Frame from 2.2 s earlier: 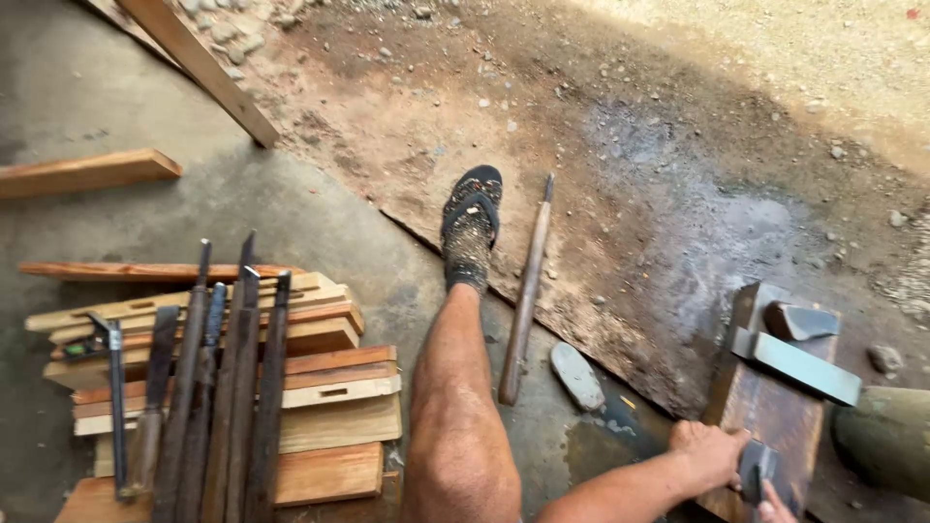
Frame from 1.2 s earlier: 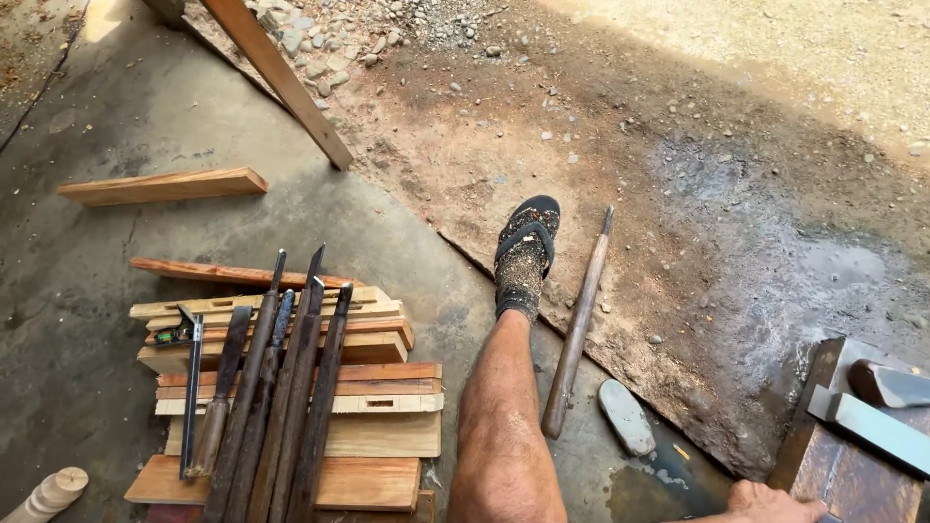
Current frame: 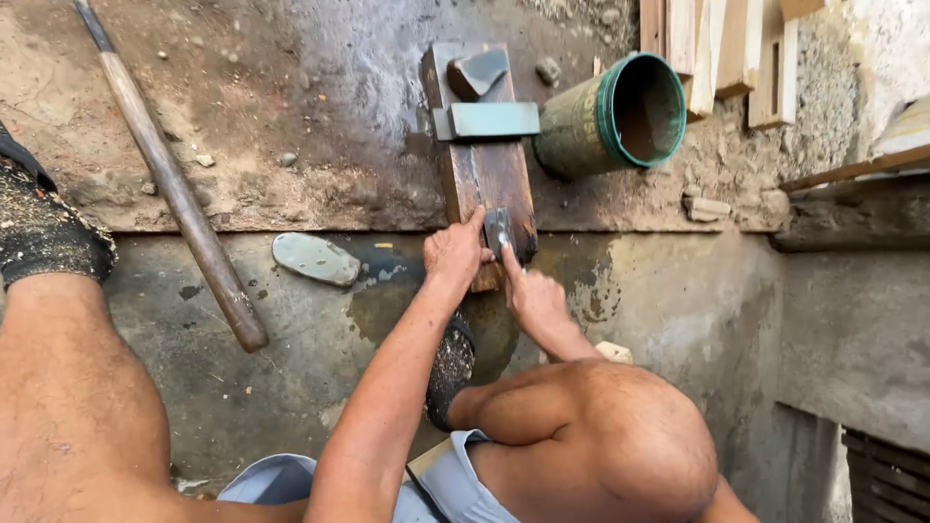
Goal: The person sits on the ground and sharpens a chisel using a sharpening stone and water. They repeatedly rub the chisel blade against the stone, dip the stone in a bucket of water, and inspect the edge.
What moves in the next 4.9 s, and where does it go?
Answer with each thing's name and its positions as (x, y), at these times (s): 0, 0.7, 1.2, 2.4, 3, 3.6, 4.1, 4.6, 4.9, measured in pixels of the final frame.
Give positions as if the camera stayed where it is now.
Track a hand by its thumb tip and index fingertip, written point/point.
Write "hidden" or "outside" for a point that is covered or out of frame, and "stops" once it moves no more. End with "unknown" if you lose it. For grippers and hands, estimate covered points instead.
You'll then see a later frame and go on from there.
long chisel with silver metal shaft: (507, 250) (499, 249) (530, 334) (518, 314) (508, 313) (515, 317) (512, 336) (529, 342) (487, 242)
left hand: (490, 257)/(482, 207) (481, 247)/(474, 196) (477, 253)/(465, 200) (476, 257)/(465, 204) stops
right hand: (512, 280)/(509, 243) (508, 281)/(501, 239) (494, 247)/(494, 211) (491, 247)/(487, 221) (494, 268)/(488, 246) (495, 262)/(491, 237) (492, 279)/(488, 252) (486, 255)/(486, 228) (489, 277)/(486, 243)

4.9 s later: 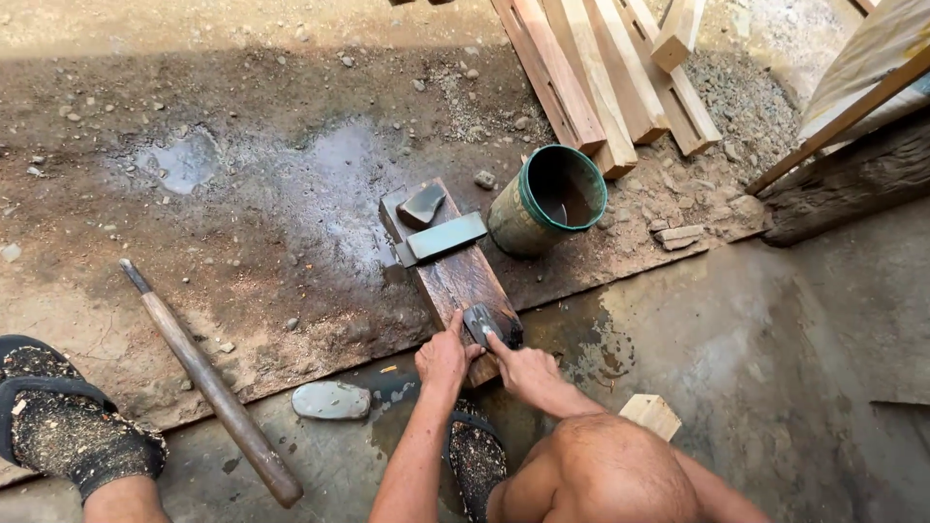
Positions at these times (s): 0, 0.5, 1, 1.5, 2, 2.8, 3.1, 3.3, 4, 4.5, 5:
long chisel with silver metal shaft: (488, 333) (561, 421) (490, 350) (492, 349) (557, 412) (548, 404) (538, 407) (538, 400) (542, 404) (531, 411) (546, 413)
right hand: (501, 363)/(488, 334) (492, 345)/(484, 314) (510, 370)/(492, 337) (515, 381)/(494, 347) (492, 354)/(482, 326) (489, 342)/(480, 321) (496, 356)/(489, 337) (496, 358)/(489, 340) (493, 341)/(483, 323) (502, 368)/(491, 350) (503, 367)/(496, 345)

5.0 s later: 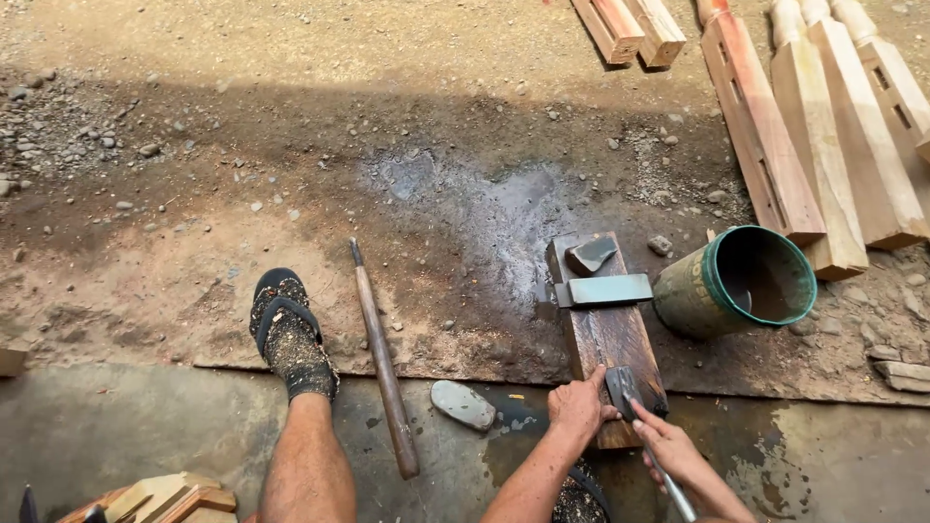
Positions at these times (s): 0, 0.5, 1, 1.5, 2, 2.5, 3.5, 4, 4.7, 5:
long chisel with silver metal shaft: (676, 494) (697, 490) (622, 392) (637, 397) (719, 512) (631, 382) (709, 490) (698, 484) (700, 471) (697, 469)
left hand: (617, 417)/(599, 365) (620, 415)/(598, 371) (616, 420)/(596, 375) (621, 404)/(605, 355) stops
right hand: (637, 426)/(633, 403) (628, 395)/(625, 369) (633, 426)/(625, 394) (649, 437)/(639, 398) (642, 400)/(632, 366) (649, 409)/(634, 374) (637, 393)/(632, 368) (638, 398)/(633, 377) (643, 383)/(635, 367) (637, 374)/(631, 359)

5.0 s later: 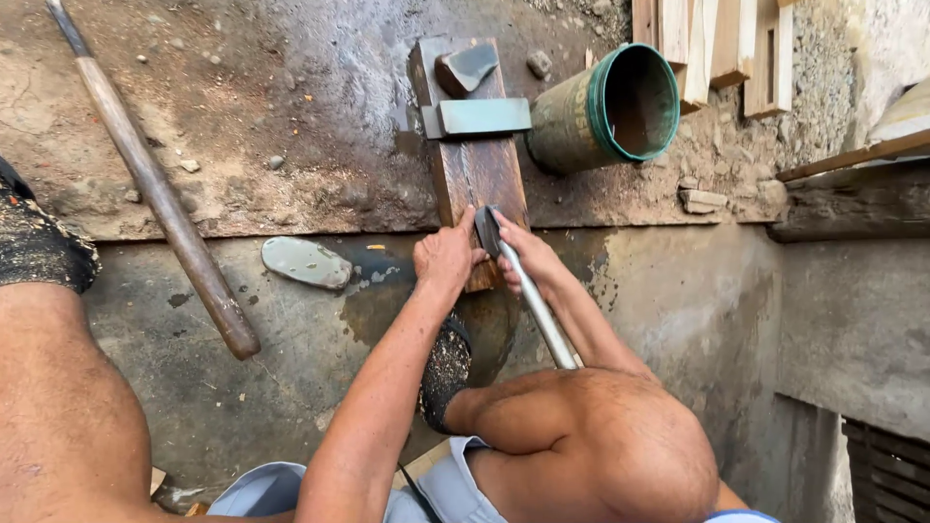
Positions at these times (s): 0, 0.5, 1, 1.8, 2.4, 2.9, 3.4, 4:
long chisel with silver metal shaft: (545, 323) (545, 345) (488, 249) (483, 237) (529, 246) (394, 231) (397, 202) (371, 244)
left hand: (485, 258)/(469, 207) (481, 259)/(467, 209) (475, 263)/(460, 210) (474, 261)/(455, 211) (534, 241)/(525, 235) (406, 271)/(394, 270) (408, 302)/(388, 300) (381, 327)/(348, 318)
right hand: (506, 234)/(498, 215) (500, 259)/(495, 232) (496, 284)/(489, 250) (501, 275)/(485, 236) (584, 7)/outside (453, 9)/outside (424, 34)/(434, 11) (472, 41)/(461, 59)

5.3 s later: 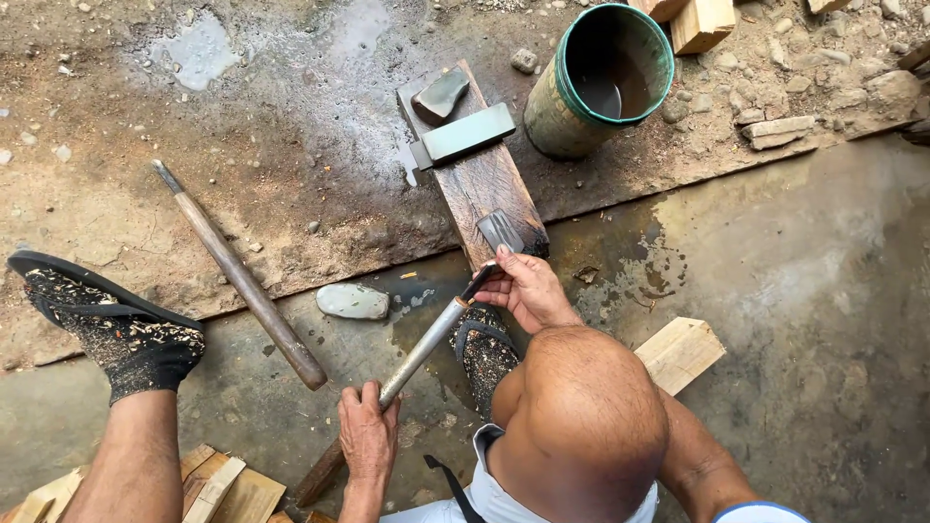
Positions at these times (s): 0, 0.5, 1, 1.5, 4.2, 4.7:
long chisel with silver metal shaft: (411, 363) (409, 372) (431, 332) (431, 310) hidden (633, 175)
left hand: (400, 398)/(380, 389) (398, 405)/(377, 395) (422, 371)/(404, 345) (420, 358)/(403, 325) (272, 434)/(269, 428) (632, 191)/(616, 160)
right hand: (504, 252)/(488, 268) (503, 266)/(484, 276) (514, 231)/(505, 223) (567, 96)/(568, 84) unknown

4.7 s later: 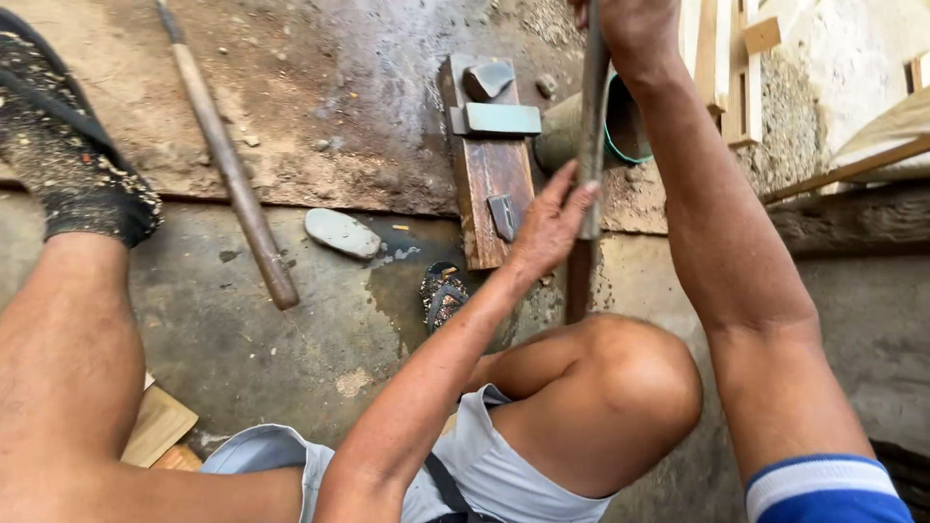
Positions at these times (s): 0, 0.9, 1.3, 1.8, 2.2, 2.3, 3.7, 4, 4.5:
long chisel with silver metal shaft: (590, 182) (507, 226) (496, 221) (547, 303) (549, 298) (548, 292) (547, 298) (540, 302) (553, 297)
left hand: (590, 192)/(579, 165) (487, 249)/(487, 219) (491, 260)/(489, 224) (490, 264)/(492, 227) (486, 262)/(489, 226) stops
right hand: (590, 9)/outside (510, 238)/(507, 220) (502, 236)/(501, 217) (508, 221)/(507, 203) (505, 208)/(503, 192) (507, 213)/(503, 197) (505, 221)/(503, 205) (508, 239)/(507, 223) (507, 212)/(504, 199)

